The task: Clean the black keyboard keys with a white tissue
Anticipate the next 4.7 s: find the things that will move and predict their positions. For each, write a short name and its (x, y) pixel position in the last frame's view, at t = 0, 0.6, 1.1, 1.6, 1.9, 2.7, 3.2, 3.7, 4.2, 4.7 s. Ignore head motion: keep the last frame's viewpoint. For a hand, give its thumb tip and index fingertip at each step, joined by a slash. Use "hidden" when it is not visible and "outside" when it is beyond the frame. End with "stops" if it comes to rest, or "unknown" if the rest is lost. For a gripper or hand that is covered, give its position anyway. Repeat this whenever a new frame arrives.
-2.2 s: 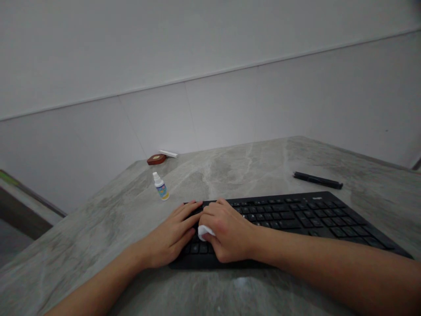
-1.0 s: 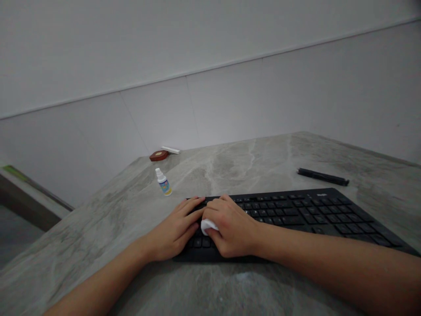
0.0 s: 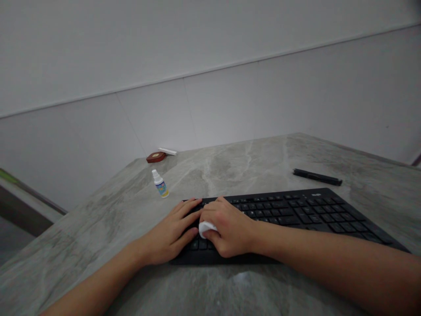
white tissue: (207, 227) (209, 227) (215, 224) stops
left hand: (195, 229)/(208, 212) (195, 230)/(209, 212) (195, 229)/(207, 212) (195, 229)/(208, 212) (195, 230)/(208, 212) (204, 246)/(232, 234) (205, 251)/(235, 231) (204, 256)/(237, 235) (198, 263)/(240, 247) (198, 259)/(237, 236)
right hand: (207, 234)/(203, 233) (208, 233)/(205, 233) (214, 230)/(213, 230) (211, 232)/(210, 230) (209, 232)/(209, 231) (213, 234)/(209, 234) (215, 234)/(209, 236) (213, 234)/(210, 236) (208, 233)/(207, 233) (212, 235)/(210, 239)

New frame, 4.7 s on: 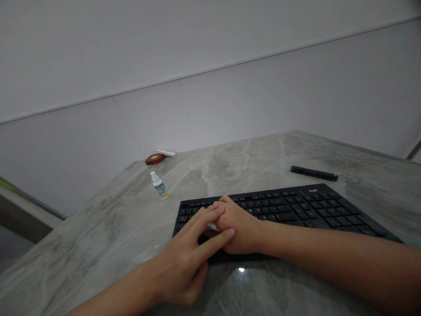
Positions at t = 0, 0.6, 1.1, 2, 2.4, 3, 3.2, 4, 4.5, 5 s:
left hand: (198, 259)/(235, 234) (199, 261)/(237, 232) (195, 249)/(234, 243) (190, 224)/(208, 209) (193, 224)/(209, 210) (199, 247)/(233, 232) (198, 245)/(230, 227) (186, 219)/(204, 206) (194, 222)/(210, 215) (195, 223)/(211, 216)
right hand: (212, 235)/(210, 238) (211, 232)/(209, 236) (212, 237)/(213, 237) (211, 229)/(212, 228) (209, 231)/(212, 232) (213, 235)/(212, 235) (212, 233)/(211, 233) stops

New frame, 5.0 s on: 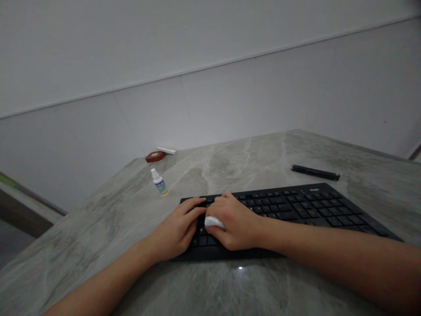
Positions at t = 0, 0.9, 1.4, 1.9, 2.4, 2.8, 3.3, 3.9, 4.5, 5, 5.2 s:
white tissue: (213, 222) (215, 224) (214, 225) (218, 217) (216, 224) (216, 223) (215, 227) (217, 224) (220, 210) (216, 223) (218, 217)
left hand: (195, 220)/(211, 213) (192, 228)/(208, 233) (193, 227)/(211, 232) (194, 227)/(214, 233) (195, 227)/(215, 233) (195, 227)/(215, 233) (195, 228)/(215, 233) (196, 231)/(215, 237) (195, 231)/(214, 240) (197, 231)/(214, 241) (196, 231)/(210, 243)
right hand: (211, 229)/(212, 229) (213, 231)/(214, 231) (212, 232)/(213, 231) (215, 227)/(219, 229) (217, 230)/(216, 232) (217, 232)/(215, 233) (217, 232)/(217, 232) (220, 232)/(220, 232) (215, 216)/(216, 219) (216, 229)/(216, 229) (215, 222)/(217, 224)

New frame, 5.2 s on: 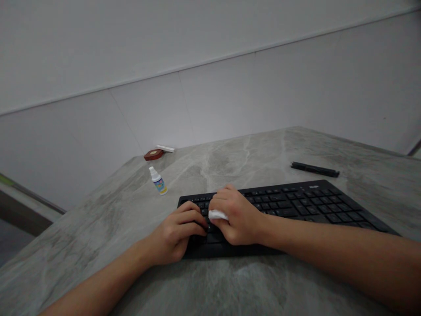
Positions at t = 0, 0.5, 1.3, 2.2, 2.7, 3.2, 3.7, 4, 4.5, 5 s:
left hand: (195, 229)/(209, 241) (193, 228)/(200, 247) (194, 223)/(208, 229) (191, 224)/(203, 238) (190, 224)/(207, 234) (186, 228)/(185, 248) (194, 226)/(193, 240) (194, 230)/(192, 248) (185, 222)/(200, 230) (187, 226)/(205, 226)
right hand: (214, 220)/(216, 222) (217, 225)/(216, 226) (218, 228)/(217, 228) (219, 230)/(219, 230) (219, 230)/(220, 230) (218, 229)/(219, 228) (219, 230)/(220, 230) (219, 230)/(219, 229) stops

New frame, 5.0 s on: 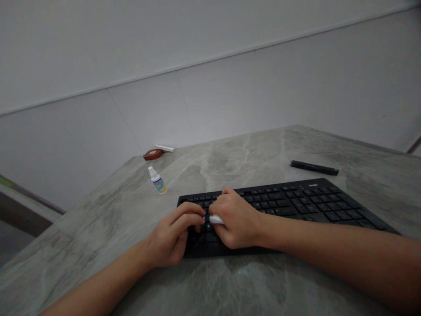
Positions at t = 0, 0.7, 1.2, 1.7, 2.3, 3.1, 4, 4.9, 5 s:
white tissue: (216, 219) (214, 221) (214, 223) (214, 220) (216, 218) (218, 223) (233, 218) stops
left hand: (187, 226)/(205, 226) (188, 220)/(205, 217) (184, 214)/(200, 217) (184, 215)/(201, 219) (186, 227)/(203, 236) (200, 208)/(212, 200) (204, 223)/(224, 231) (200, 229)/(222, 228) (201, 233)/(224, 234)
right hand: (218, 227)/(218, 226) (218, 230)/(216, 228) (217, 231)/(215, 227) (217, 229)/(215, 226) (217, 227)/(214, 225) (216, 225)/(219, 229) (229, 222)/(227, 222) (229, 226)/(229, 228) (229, 226)/(229, 228)

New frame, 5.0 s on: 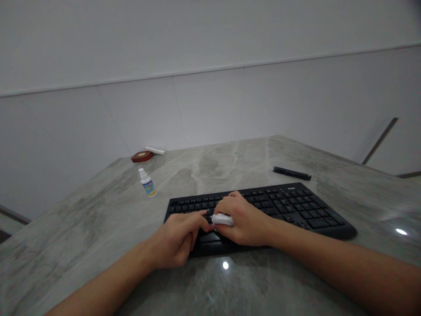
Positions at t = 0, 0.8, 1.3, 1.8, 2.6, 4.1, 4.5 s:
left hand: (192, 233)/(214, 233) (186, 220)/(204, 217) (197, 252)/(224, 214) (189, 219)/(205, 201) (195, 203)/(198, 208) (206, 225)/(203, 194) (198, 217)/(193, 192)

